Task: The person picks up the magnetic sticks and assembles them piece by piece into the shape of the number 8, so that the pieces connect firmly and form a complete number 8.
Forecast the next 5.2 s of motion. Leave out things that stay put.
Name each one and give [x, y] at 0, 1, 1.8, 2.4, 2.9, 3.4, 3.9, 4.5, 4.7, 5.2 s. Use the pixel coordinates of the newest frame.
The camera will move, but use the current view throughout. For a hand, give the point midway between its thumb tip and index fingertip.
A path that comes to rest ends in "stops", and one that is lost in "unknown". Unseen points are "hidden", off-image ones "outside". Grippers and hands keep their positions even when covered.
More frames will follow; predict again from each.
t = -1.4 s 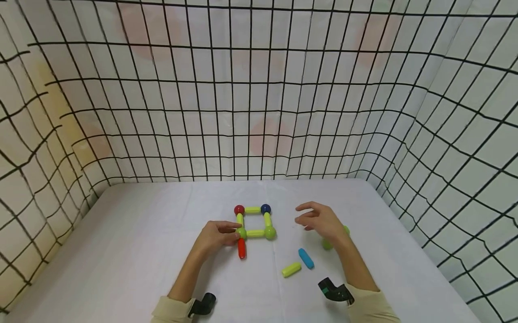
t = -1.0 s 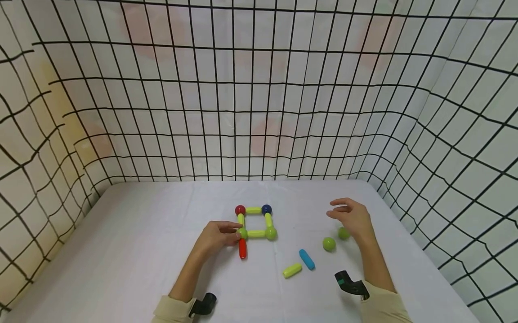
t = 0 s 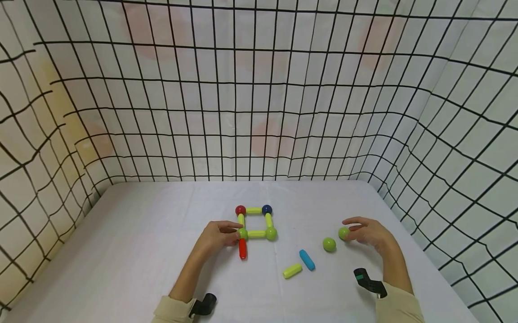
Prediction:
green magnetic ball: [344, 233] [339, 224] [289, 223] [256, 251] [249, 262] [247, 264] [245, 264] [244, 262] [245, 259] [245, 256]
right hand: [347, 229] [341, 222] [291, 222] [259, 250] [252, 262] [250, 262] [249, 263] [249, 260] [250, 259] [250, 254]

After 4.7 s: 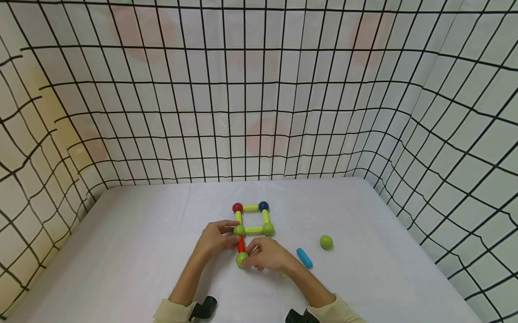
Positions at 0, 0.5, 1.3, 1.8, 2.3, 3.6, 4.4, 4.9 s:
left hand: [244, 231] [245, 230] [244, 229] [243, 229] [243, 229] [246, 250] stops
right hand: [247, 259] [247, 254] [246, 254] [245, 255] [245, 254] [257, 250] [299, 244] [305, 253]

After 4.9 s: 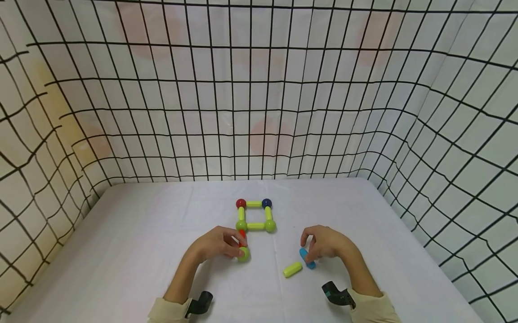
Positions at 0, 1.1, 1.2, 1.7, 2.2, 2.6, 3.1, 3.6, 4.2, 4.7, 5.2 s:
blue magnetic stick: [308, 258] [299, 247] [297, 247] [280, 243] [268, 240] [263, 244] [262, 249] [261, 251] [259, 254] stops
right hand: [307, 253] [300, 245] [298, 246] [280, 241] [268, 240] [266, 244] [264, 247] [264, 249] stops

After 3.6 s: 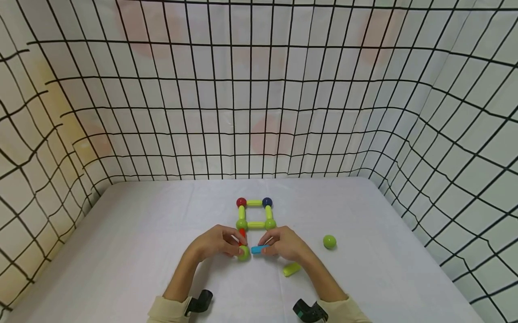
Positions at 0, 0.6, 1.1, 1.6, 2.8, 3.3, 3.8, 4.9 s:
green magnetic ball: [329, 241] [329, 241] [329, 241] [329, 241] [329, 241] [329, 241] [329, 241] [319, 234]
right hand: [264, 248] [262, 252] [262, 251] [262, 251] [315, 223] [328, 228] [329, 240] [319, 233]

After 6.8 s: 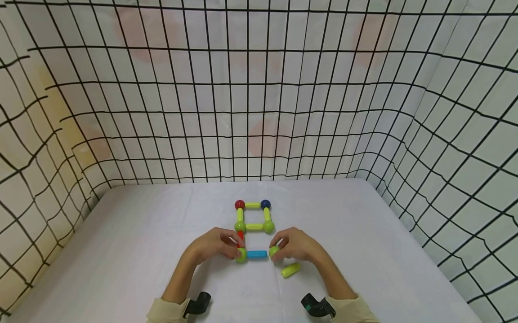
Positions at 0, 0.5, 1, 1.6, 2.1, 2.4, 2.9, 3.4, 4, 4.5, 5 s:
yellow-green magnetic stick: [291, 270] [291, 270] [291, 270] [291, 270] [290, 270] [290, 270] [288, 256] [281, 231] [275, 230] [272, 234] [271, 236]

